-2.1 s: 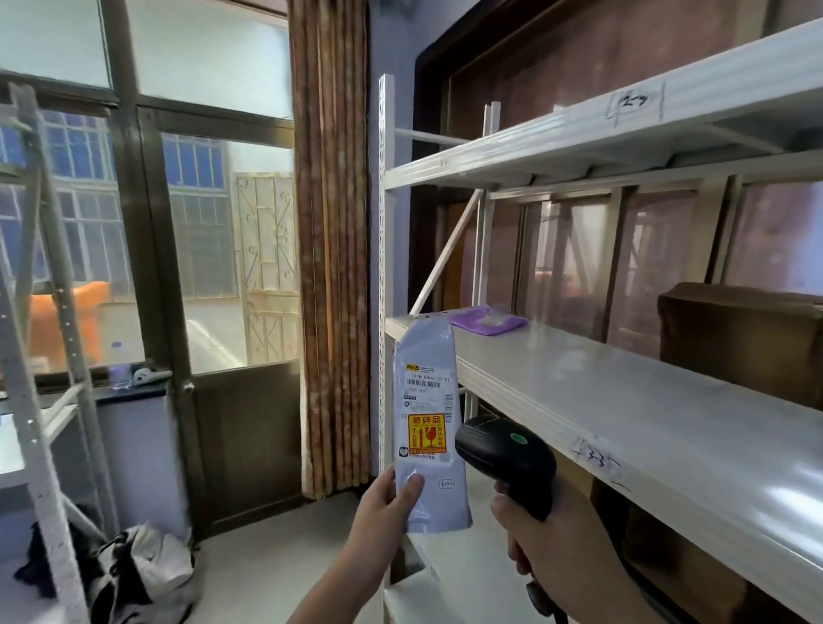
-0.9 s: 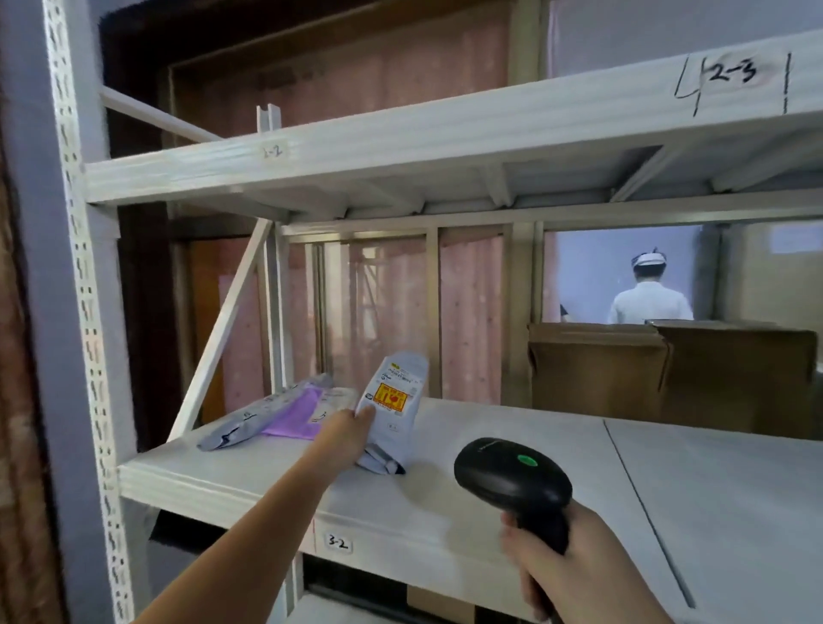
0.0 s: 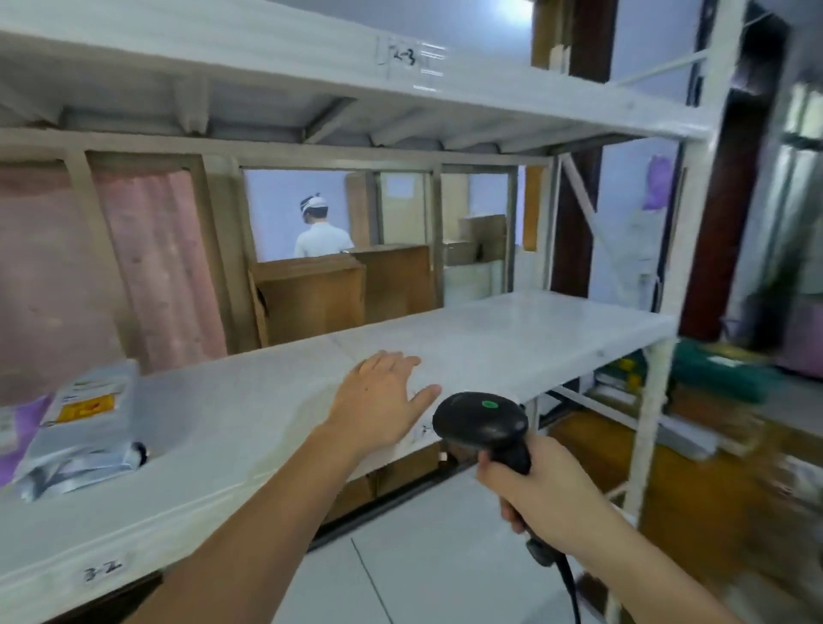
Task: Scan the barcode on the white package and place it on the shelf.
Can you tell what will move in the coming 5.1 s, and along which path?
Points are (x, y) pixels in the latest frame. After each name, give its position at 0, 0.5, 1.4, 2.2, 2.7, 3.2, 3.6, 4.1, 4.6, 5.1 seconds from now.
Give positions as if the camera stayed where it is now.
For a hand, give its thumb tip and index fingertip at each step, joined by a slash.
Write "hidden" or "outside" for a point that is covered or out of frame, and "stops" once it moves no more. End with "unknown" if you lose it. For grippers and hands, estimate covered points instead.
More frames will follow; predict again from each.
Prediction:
black handheld barcode scanner: (486, 428) outside outside (805, 381) (774, 378) (780, 403) (785, 383) (774, 390) stops
white mailer package marked 4-2: hidden (683, 430) (683, 430) (683, 430) (683, 430) (685, 433) (686, 428) (686, 445) (685, 452) (686, 462)
left hand: (441, 379)/(421, 351) (821, 432)/(776, 391) (777, 411)/(760, 393) (756, 403)/(735, 398) (705, 425)/(676, 440) (706, 433)/(685, 453) (699, 434)/(683, 439) (724, 473)/(705, 459) (728, 481)/(688, 457) (711, 449)/(674, 454)
right hand: (480, 467)/(484, 468) outside outside (809, 393)/(803, 387) (777, 392)/(771, 378) (790, 424)/(772, 409) (795, 395)/(781, 383) (787, 400)/(779, 394) stops

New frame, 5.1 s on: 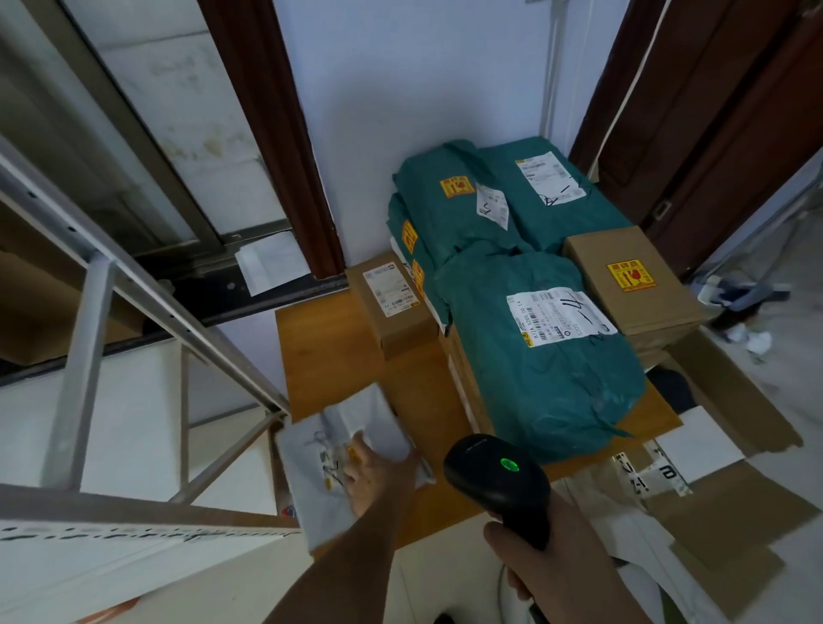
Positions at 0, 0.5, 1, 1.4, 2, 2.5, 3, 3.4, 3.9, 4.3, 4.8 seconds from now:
black handheld barcode scanner: (502, 482) (506, 476) (491, 480) (474, 487) (430, 432) (406, 417) (385, 428) (335, 490) outside outside hidden
white mailer package marked 4-2: (347, 462) (413, 450) (412, 449) (373, 442) (323, 348) (316, 293) (311, 306) (294, 331) (256, 475) outside hidden
left hand: (422, 447)/(358, 432) (402, 422)/(375, 418) (388, 414)/(383, 442) (333, 412)/(335, 421) (231, 305)/(264, 327) (195, 237)/(244, 268) (186, 247)/(237, 280) (160, 281)/(217, 303) (42, 460)/(164, 442) outside unknown
right hand: (486, 532)/(492, 503) (494, 523)/(499, 490) (482, 531)/(484, 497) (457, 542)/(464, 514) (402, 490)/(413, 501) (375, 492)/(393, 492) (371, 501)/(388, 502) (331, 570)/(344, 577) outside outside unknown

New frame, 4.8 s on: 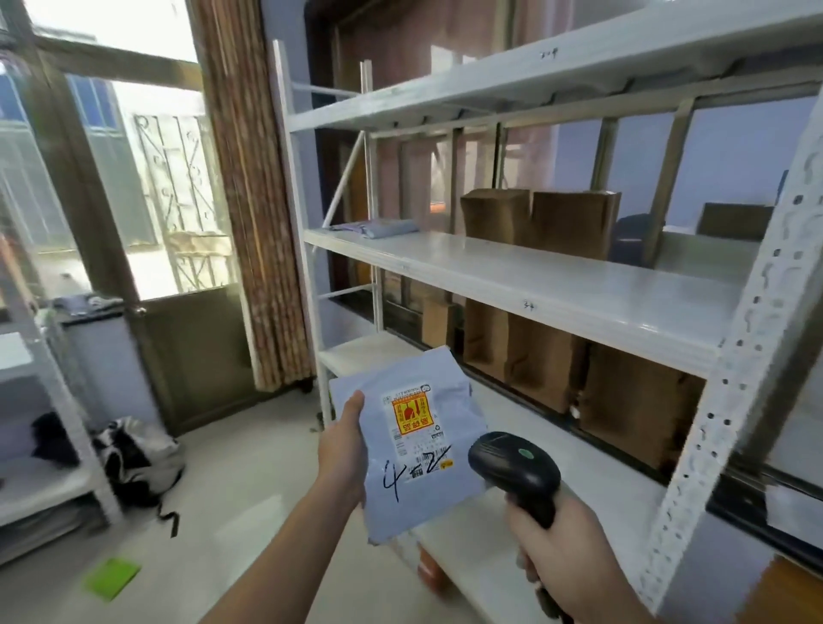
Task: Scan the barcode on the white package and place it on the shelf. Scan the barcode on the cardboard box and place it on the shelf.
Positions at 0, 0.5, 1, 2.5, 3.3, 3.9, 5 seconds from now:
black handheld barcode scanner: (518, 471) (394, 340) (374, 280) (396, 217) (385, 223) (398, 259) (615, 452)
white mailer package marked 4-2: (413, 440) (344, 359) (326, 293) (411, 230) (416, 236) hidden hidden
left hand: (366, 390)/(376, 415) (302, 326)/(316, 341) (292, 265)/(304, 280) (406, 197)/(407, 206) (426, 216)/(430, 217) (459, 257)/(495, 246) (726, 517)/(812, 526)
right hand: (510, 510)/(514, 505) (389, 361)/(392, 360) (367, 296)/(371, 295) (386, 228)/(388, 230) (378, 232)/(378, 234) (390, 271)/(391, 272) (581, 456)/(595, 453)

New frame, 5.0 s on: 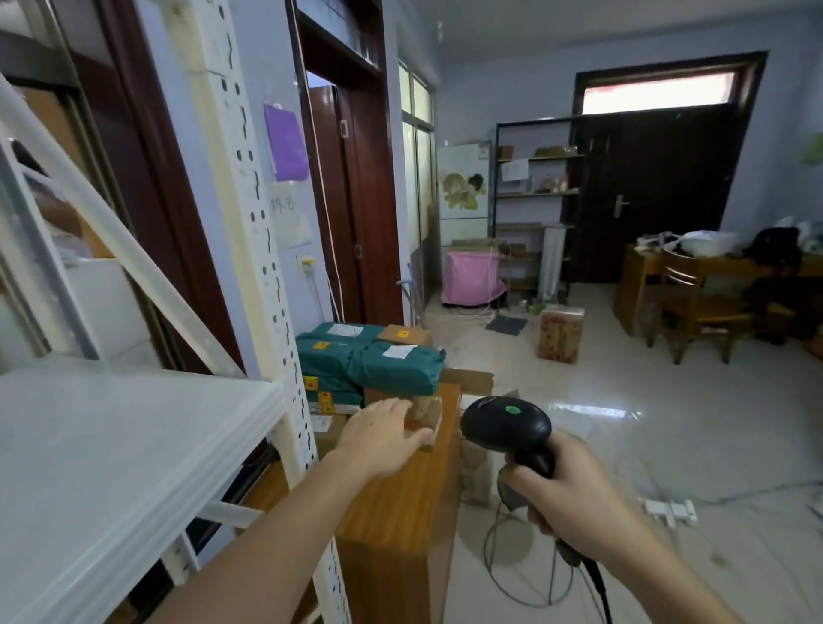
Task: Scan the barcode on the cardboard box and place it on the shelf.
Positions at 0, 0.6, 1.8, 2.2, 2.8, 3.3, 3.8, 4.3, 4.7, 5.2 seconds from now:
black handheld barcode scanner: (512, 432) (444, 351) hidden (369, 374) (367, 379) (365, 391) (369, 414) (365, 415) (366, 414) (376, 402)
small cardboard box with white label: (327, 428) (327, 428) hidden (313, 425) (342, 466) (340, 472) (353, 451) (356, 447) stops
left hand: (433, 426)/(411, 396) (395, 392)/(383, 369) unknown
right hand: (506, 476)/(505, 458) (448, 369)/(444, 362) unknown

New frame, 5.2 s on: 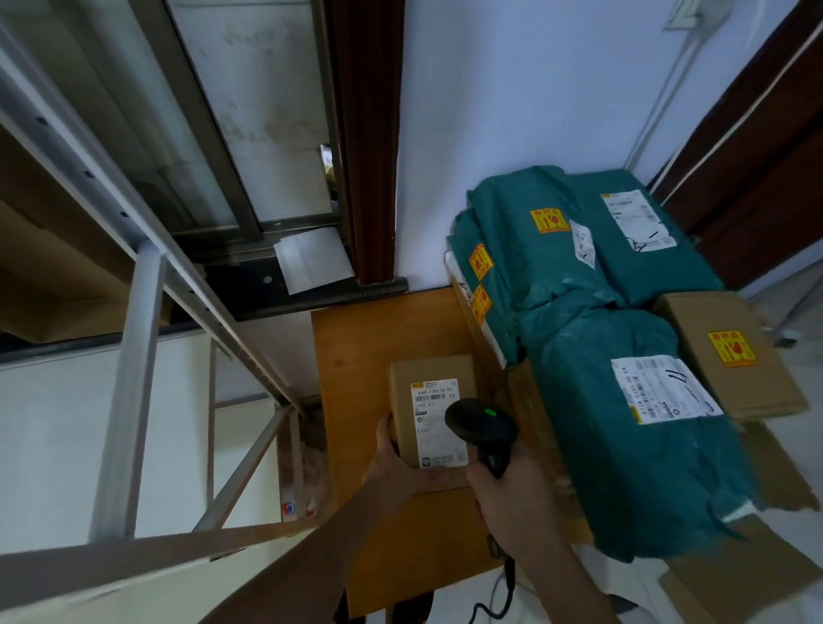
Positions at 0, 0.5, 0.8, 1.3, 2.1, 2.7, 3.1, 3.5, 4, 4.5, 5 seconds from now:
black handheld barcode scanner: (485, 431) (545, 509) outside hidden hidden hidden hidden hidden hidden hidden hidden
small cardboard box with white label: (435, 419) (415, 464) outside hidden hidden hidden hidden hidden hidden hidden hidden
left hand: (454, 475)/(390, 409) (450, 548)/(355, 440) outside unknown
right hand: (471, 471)/(478, 465) (522, 566)/(532, 570) outside unknown

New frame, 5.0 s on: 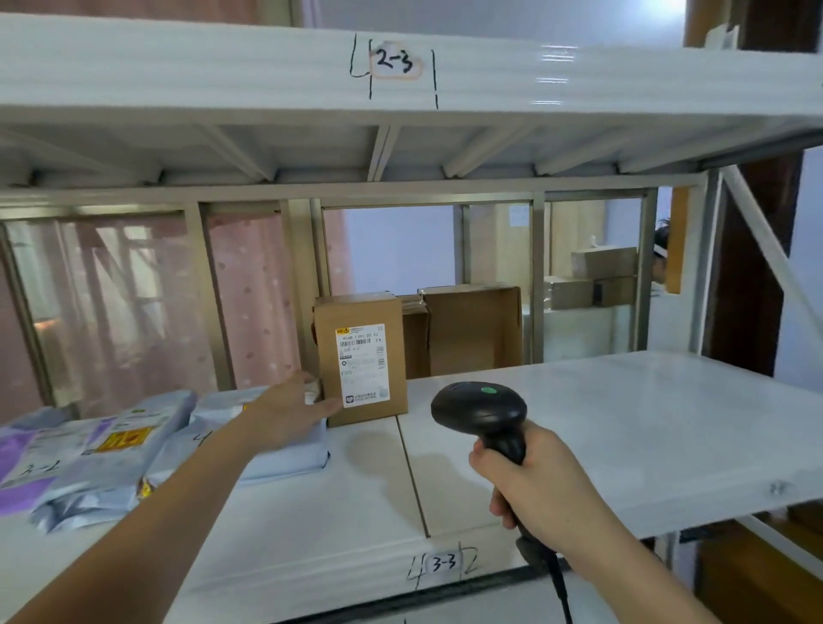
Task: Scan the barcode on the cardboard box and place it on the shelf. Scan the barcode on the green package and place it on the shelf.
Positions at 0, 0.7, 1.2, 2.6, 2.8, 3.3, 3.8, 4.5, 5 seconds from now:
black handheld barcode scanner: (485, 416) outside outside outside outside outside outside outside outside
left hand: (339, 399)/(313, 379) (626, 428)/(579, 388) outside outside outside outside outside outside outside
right hand: (474, 451)/(477, 451) outside outside outside outside outside outside outside outside

